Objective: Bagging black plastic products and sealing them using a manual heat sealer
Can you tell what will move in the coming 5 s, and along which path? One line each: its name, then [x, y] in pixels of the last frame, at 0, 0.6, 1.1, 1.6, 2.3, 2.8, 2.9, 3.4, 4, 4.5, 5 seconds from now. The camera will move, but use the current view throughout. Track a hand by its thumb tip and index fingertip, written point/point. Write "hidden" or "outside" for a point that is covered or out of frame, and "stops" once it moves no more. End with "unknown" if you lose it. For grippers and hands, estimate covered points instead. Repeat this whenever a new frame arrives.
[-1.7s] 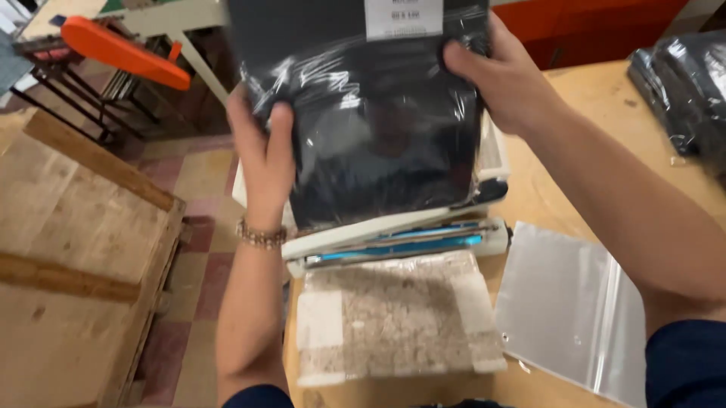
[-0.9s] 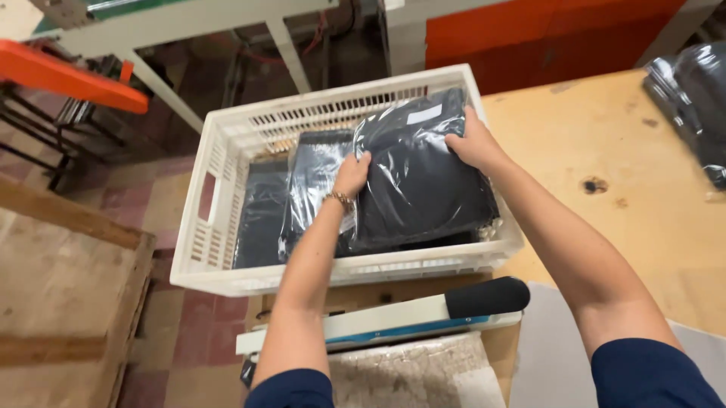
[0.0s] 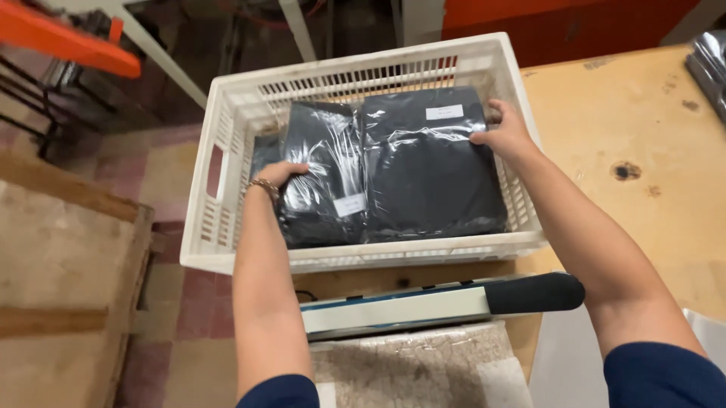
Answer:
left hand: [320, 173]/[297, 172] [311, 180]/[286, 182] [316, 167]/[280, 149] outside outside outside outside outside outside outside outside
right hand: [469, 138]/[490, 100] [456, 165]/[464, 127] [495, 169]/[482, 142] outside outside outside outside outside outside outside [491, 378]/[503, 319]

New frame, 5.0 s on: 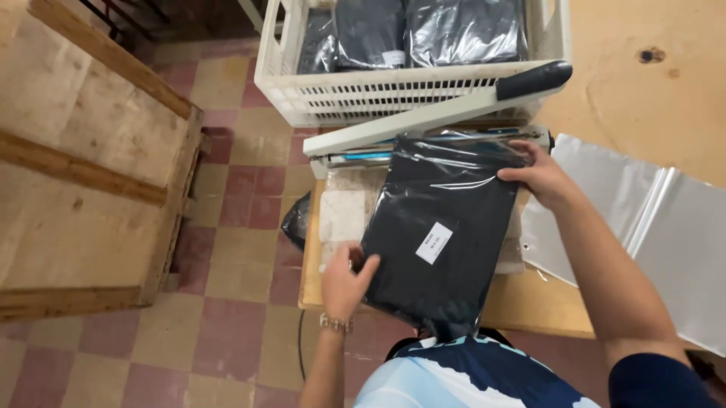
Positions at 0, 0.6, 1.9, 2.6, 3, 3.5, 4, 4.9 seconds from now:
black product pack in clear labeled bag: [440, 232] [433, 233] [429, 238] [427, 229] [426, 219] [428, 211] [429, 205] [423, 190]
left hand: [379, 256]/[363, 254] [385, 186]/[373, 197] [363, 166]/[361, 171] [354, 154]/[351, 158] [353, 154]/[350, 158] [343, 157]/[341, 160] [464, 196]/[454, 152] [463, 194]/[449, 150]
right hand: [492, 175]/[510, 140] [461, 162]/[473, 148] [496, 142]/[497, 141] [493, 132]/[493, 125] [493, 131]/[492, 126] [489, 138]/[494, 136] [502, 141]/[503, 141] [528, 84]/[525, 98]

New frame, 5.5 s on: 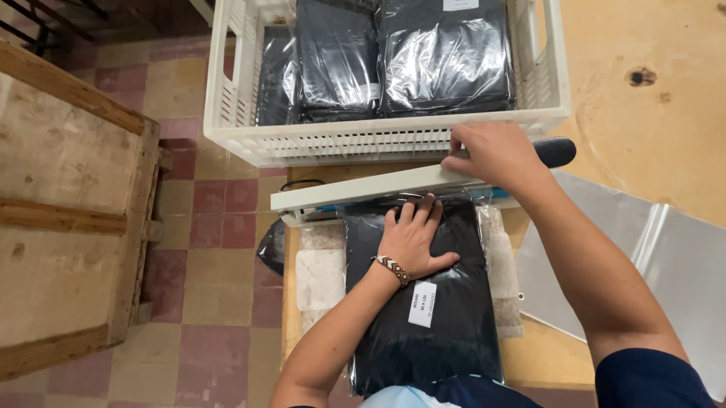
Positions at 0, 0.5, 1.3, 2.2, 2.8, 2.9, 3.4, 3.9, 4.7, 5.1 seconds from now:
manual heat sealer with black-grip lever: [424, 179] [422, 182] [414, 187] [409, 191] [412, 190] [412, 189] [413, 185] [411, 188] stops
left hand: [456, 257]/[438, 204] [455, 258]/[439, 203] [460, 251]/[438, 203] [458, 250]/[434, 201] [373, 329]/[337, 305] [368, 348]/[347, 337] [366, 376]/[360, 363] [371, 344]/[337, 320] [379, 280]/[351, 281] [380, 260]/[349, 265]
right hand: [447, 160]/[463, 149] [446, 168]/[461, 155] [446, 174]/[459, 166] [445, 179]/[454, 171] [443, 182]/[456, 173] [442, 183]/[457, 173] [445, 177]/[459, 166] [442, 181]/[456, 169] stops

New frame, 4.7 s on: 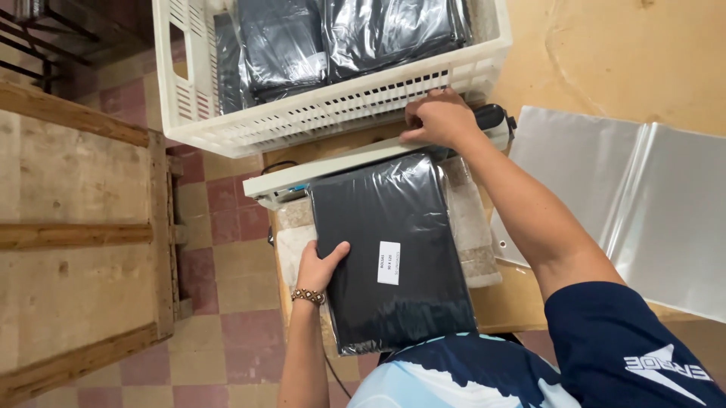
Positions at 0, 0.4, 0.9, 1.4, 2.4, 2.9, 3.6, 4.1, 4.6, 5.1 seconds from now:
black product pack in clear labeled bag: [389, 252] [391, 251] [393, 251] [394, 253] [384, 282] [381, 287] [382, 278] [380, 277] [384, 270] [393, 271]
manual heat sealer with black-grip lever: [377, 153] [375, 152] [372, 150] [359, 135] stops
left hand: [355, 245]/[333, 249] [351, 225]/[328, 234] [358, 204]/[326, 208] [353, 210]/[334, 205] [287, 216]/[293, 218] [289, 214]/[289, 209] [335, 188]/[330, 190] [330, 183]/[321, 185] [292, 212]/[293, 204] [300, 210]/[295, 203]
right hand: [397, 140]/[415, 127] [397, 139]/[414, 127] [397, 130]/[410, 120] [424, 167]/[450, 160] [425, 169]/[420, 171] [419, 174]/[415, 174] [392, 164]/[397, 167] [392, 154]/[397, 161] [360, 182]/[371, 166] [296, 202]/[303, 194]

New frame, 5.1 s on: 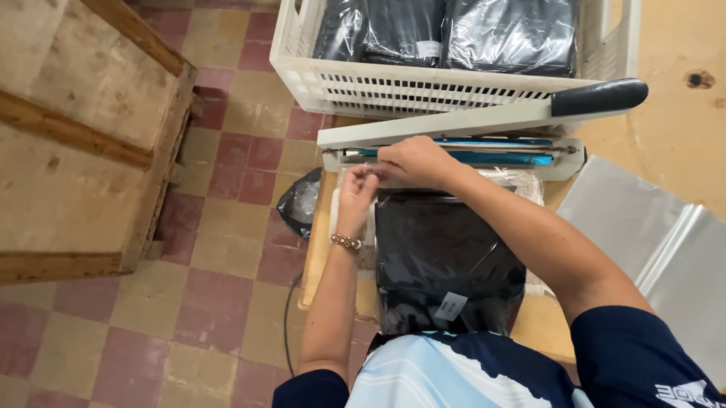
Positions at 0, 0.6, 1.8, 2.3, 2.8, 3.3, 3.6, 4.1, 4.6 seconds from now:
clear plastic offcut strip: hidden hidden hidden hidden hidden hidden [471, 168] [477, 160] [478, 154]
left hand: [374, 177]/[370, 169] [373, 185]/[380, 188] [434, 189]/[420, 183] [479, 185]/[467, 188] [473, 175]/[471, 180] [484, 171]/[472, 186] [491, 199]/[480, 194] [502, 199]/[496, 191] [498, 190]/[498, 184]
right hand: [379, 166]/[384, 162] [390, 156]/[386, 152] [499, 143]/[500, 174] [483, 158]/[489, 169] [530, 183]/[496, 172] [473, 172]/[481, 174] [478, 162]/[489, 166] [485, 158]/[508, 161] [494, 144]/[516, 154]

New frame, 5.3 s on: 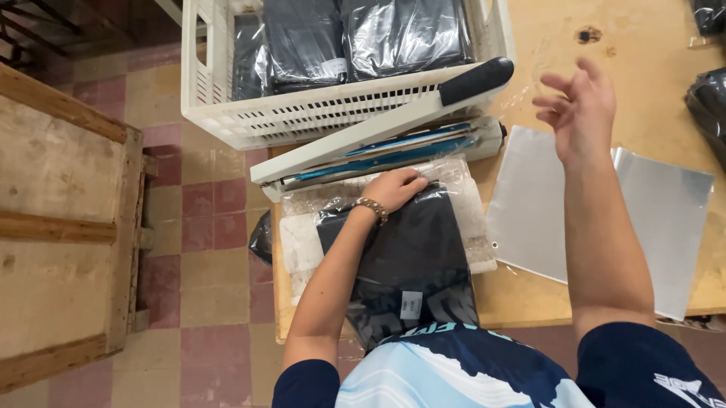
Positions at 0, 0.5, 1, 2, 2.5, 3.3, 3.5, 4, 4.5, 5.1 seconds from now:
black product pack in clear labeled bag: [402, 263] [402, 262] [392, 247] [393, 241] [392, 234] [393, 220] [391, 232] [392, 233] [392, 223] [392, 224]
clear plastic offcut strip: [528, 88] [452, 137] hidden hidden hidden hidden hidden hidden hidden hidden
left hand: [425, 179]/[416, 193] [347, 257]/[329, 238] [328, 234]/[313, 221] [440, 219]/[423, 190] [442, 216]/[428, 188] [397, 99]/[412, 101] [407, 129]/[415, 128] [403, 139]/[402, 142] [343, 140]/[346, 130] [428, 129]/[427, 134]
right hand: [580, 70]/[580, 59] [441, 241]/[450, 201] [442, 214]/[452, 173] [409, 142]/[426, 148] [405, 152]/[406, 140] [395, 214]/[395, 176] [397, 215]/[400, 170] [400, 213]/[401, 169] [401, 214]/[400, 169] [395, 205]/[398, 158]

